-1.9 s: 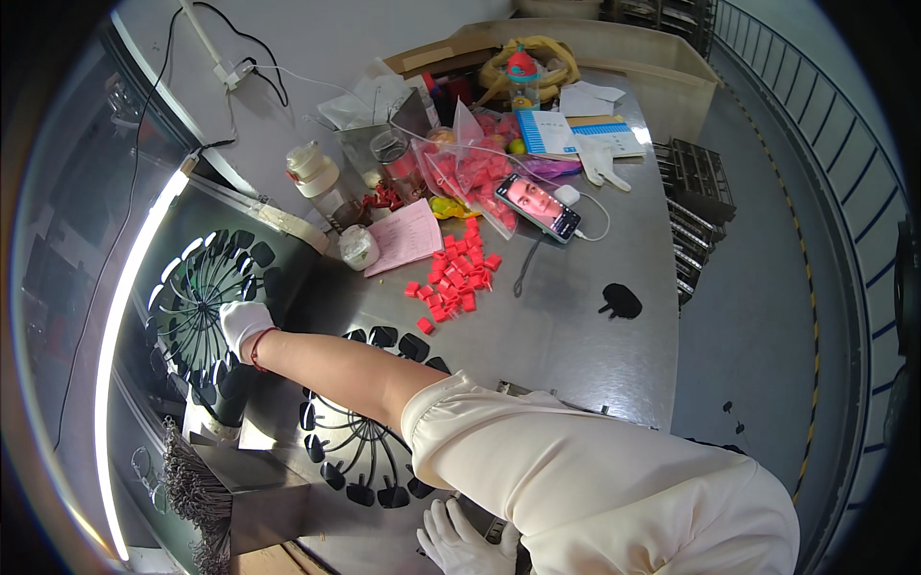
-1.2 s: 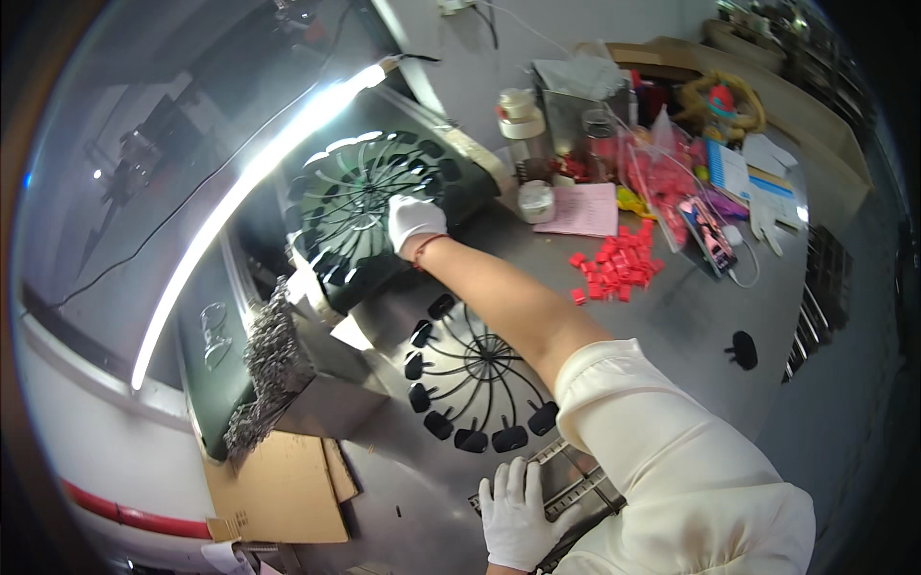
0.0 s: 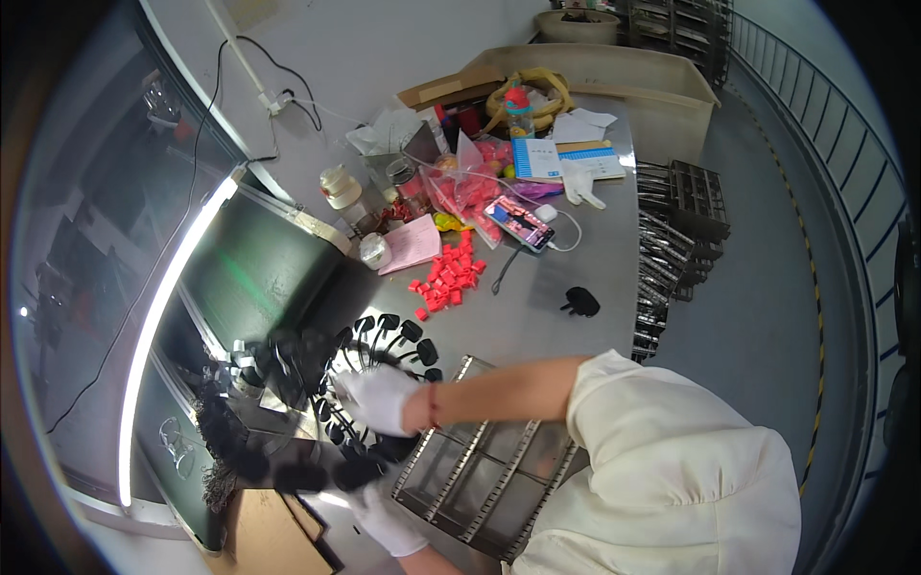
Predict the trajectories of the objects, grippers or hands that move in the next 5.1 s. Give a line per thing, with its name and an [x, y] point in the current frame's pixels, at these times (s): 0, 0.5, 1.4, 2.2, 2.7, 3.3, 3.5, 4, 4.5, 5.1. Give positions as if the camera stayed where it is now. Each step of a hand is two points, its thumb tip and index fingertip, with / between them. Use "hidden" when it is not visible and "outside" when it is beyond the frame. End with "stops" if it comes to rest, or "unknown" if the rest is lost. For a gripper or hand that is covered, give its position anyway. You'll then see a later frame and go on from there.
bunch of black plastic lens sprue wheels: [295, 410] [351, 541] [338, 569] outside outside outside outside outside outside outside
black plastic lens sprue wheel: [377, 367] [377, 367] [352, 519] hidden hidden hidden hidden hidden hidden hidden
left hand: [369, 480]/[345, 470] [380, 562]/[339, 515] [331, 559]/[290, 533] outside outside outside outside outside outside outside
right hand: [346, 402]/[349, 392] [417, 557]/[407, 548] [319, 456]/[332, 466] [389, 565]/[388, 556] [407, 550]/[366, 560] [465, 471]/[438, 478] [418, 550]/[364, 565] [515, 469]/[506, 460] [388, 570]/[358, 544] [424, 572]/outside

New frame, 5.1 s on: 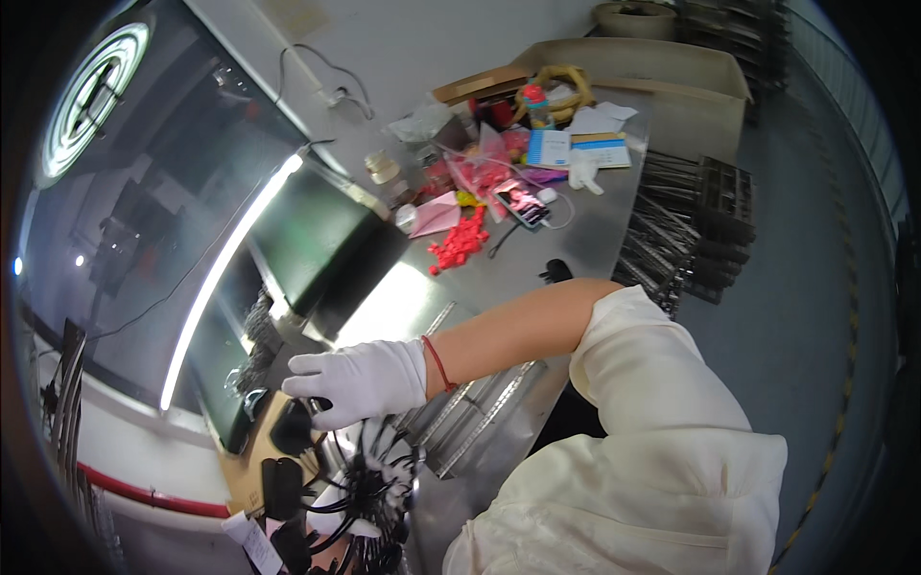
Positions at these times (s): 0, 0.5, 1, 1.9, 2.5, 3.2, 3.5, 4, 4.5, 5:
bunch of black plastic lens sprue wheels: [363, 489] [346, 477] [356, 473] [342, 467] [389, 483] [320, 463] [374, 512] [287, 454] [335, 456] [301, 453]
left hand: [357, 524]/[373, 468] [373, 506]/[350, 456] [373, 476]/[369, 446] [360, 471]/[350, 443] [405, 503]/[420, 457] [344, 459]/[302, 427] [393, 488]/[398, 463] [295, 469]/[287, 430] [311, 460]/[301, 422] [294, 456]/[297, 423]
right hand: [344, 415]/[317, 405] [459, 355]/[443, 357] [357, 416]/[336, 404] [547, 265]/[549, 260] [350, 454]/[324, 434] [445, 435]/[444, 432] [346, 467]/[322, 449] [405, 424]/[391, 421] [387, 436]/[371, 419] [385, 418]/[372, 407]

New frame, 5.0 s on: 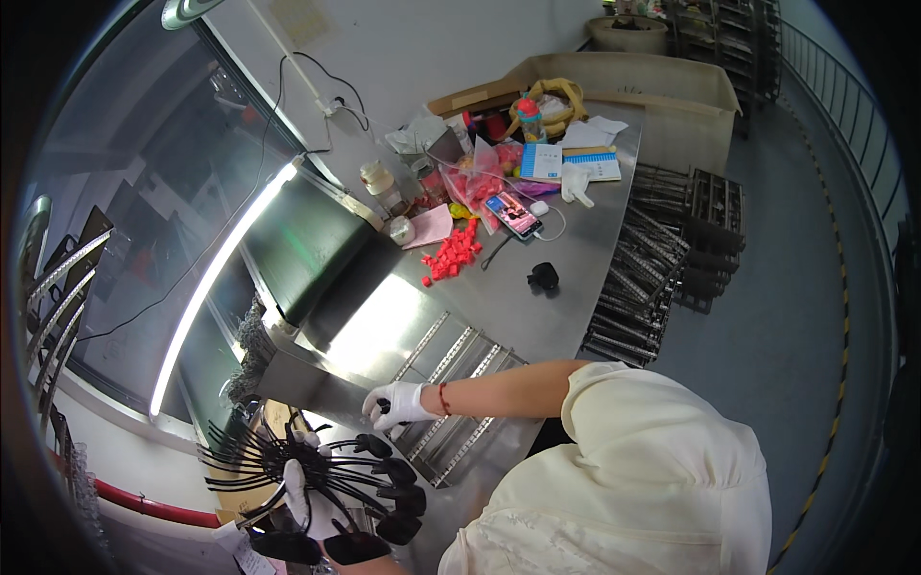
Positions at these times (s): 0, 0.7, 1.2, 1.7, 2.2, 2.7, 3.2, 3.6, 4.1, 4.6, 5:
bunch of black plastic lens sprue wheels: [295, 460] [320, 452] [318, 444] [325, 437] [345, 416] [364, 397] [346, 440] hidden hidden hidden hidden
left hand: [287, 463]/[291, 430] [341, 444]/[321, 419] [347, 435]/[307, 416] [364, 430]/[300, 403] [380, 425]/[319, 387] [377, 412]/[331, 366] [325, 423]/[305, 402] [426, 246]/[382, 197] [460, 471]/[485, 465] [484, 468]/[492, 455] [468, 464]/[471, 446]
right hand: [378, 427]/[365, 416] [384, 448]/[370, 440] [392, 457]/[378, 451] [404, 468]/[392, 466] [438, 472]/[418, 473] [441, 455]/[426, 460] [450, 478]/[428, 467] [440, 478]/[427, 469] [471, 461]/[450, 448] [455, 480]/[437, 476] [461, 468]/[423, 444]

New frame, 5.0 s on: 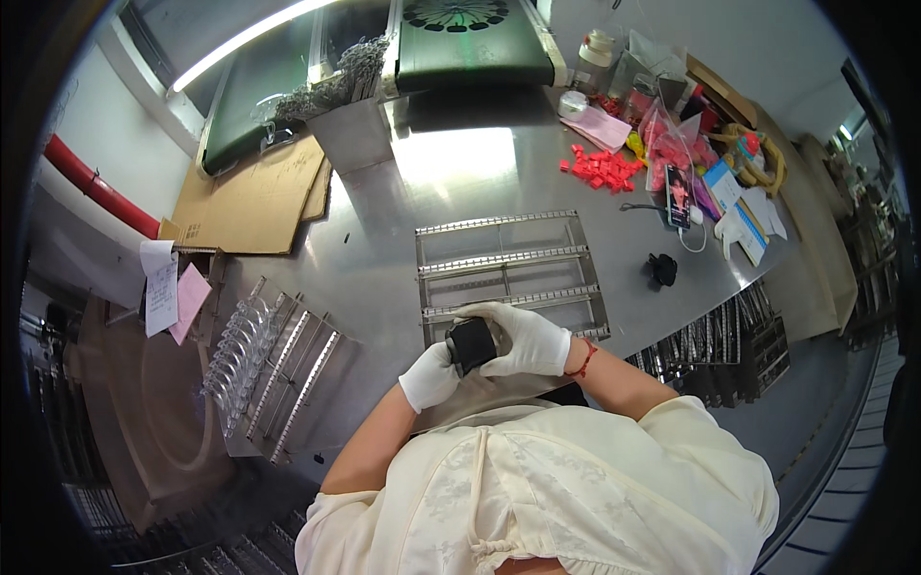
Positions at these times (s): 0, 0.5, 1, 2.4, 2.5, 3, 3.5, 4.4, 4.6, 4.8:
stack of black lenses: [473, 342] [486, 241] [430, 234] [466, 225] stops
stack of black lenses: hidden [420, 301] [444, 316] [436, 276] [482, 290] [554, 237] [519, 215] [533, 215] stops
left hand: [469, 361]/[489, 348] [442, 300]/[452, 286] [450, 296]/[459, 288] [449, 272]/[455, 242] [482, 305]/[497, 285] [521, 278]/[521, 272] [475, 259]/[469, 204] [472, 272]/[467, 222] [468, 272]/[464, 225] [462, 270]/[461, 220]
right hand: [480, 372]/[459, 315] [498, 248]/[474, 210] [429, 249]/[415, 230] [507, 270]/[500, 206] [503, 304]/[479, 240] [569, 234]/[533, 213] [519, 233]/[510, 211] [534, 234]/[525, 214] [535, 237]/[523, 219] [540, 239]/[524, 223]

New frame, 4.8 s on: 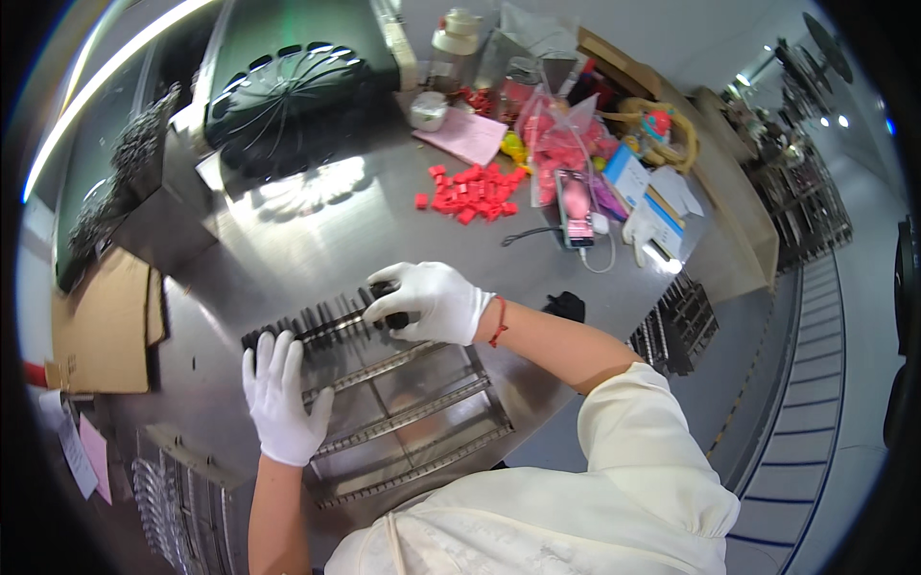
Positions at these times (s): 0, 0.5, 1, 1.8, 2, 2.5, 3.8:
stack of black lenses: [389, 305] [411, 289] [406, 288] [407, 297] [392, 305] [409, 297] [490, 274]
left hand: [320, 391]/[295, 342] [323, 390]/[298, 343] [316, 391]/[296, 342] [319, 391]/[298, 344] [317, 392]/[299, 342] [322, 392]/[298, 345] [424, 340]/[406, 272]
right hand: [402, 327]/[375, 318] [413, 319]/[397, 295] [407, 319]/[389, 297] [413, 324]/[391, 313] [405, 329]/[383, 319] [433, 318]/[410, 301] [475, 296]/[483, 241]

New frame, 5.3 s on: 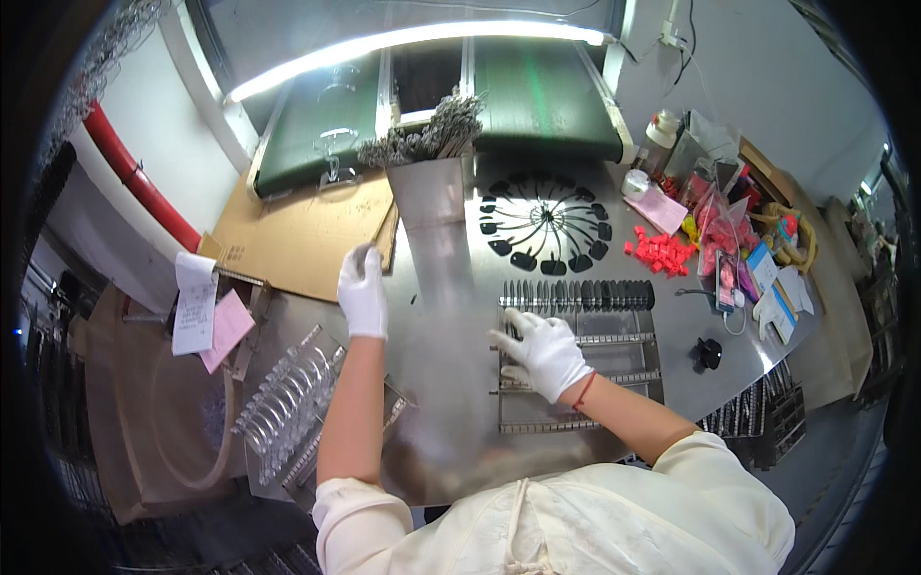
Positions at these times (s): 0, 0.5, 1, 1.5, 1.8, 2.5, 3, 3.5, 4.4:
slotted metal rack: [578, 359] [578, 359] [586, 341] [592, 365] [594, 375] [596, 391] [604, 399] [603, 388] [600, 382]
thin hooked metal wire: hidden hidden hidden [302, 296] [391, 310] [422, 304] [435, 304] [474, 338] [461, 328]
left hand: [373, 251]/[370, 243] [397, 131]/[384, 134] [398, 126]/[393, 127] [277, 284]/[282, 271] [344, 280]/[351, 277] [412, 289]/[424, 295] [405, 276]/[414, 285] [435, 326]/[450, 327] [422, 311]/[440, 316]
right hand: [507, 369]/[495, 333] [518, 357]/[525, 305] [588, 408]/[594, 389] [586, 441]/[591, 421] [592, 445]/[593, 425] [603, 468]/[603, 449] [621, 476]/[621, 453] [619, 465]/[620, 440] [612, 457]/[614, 430]

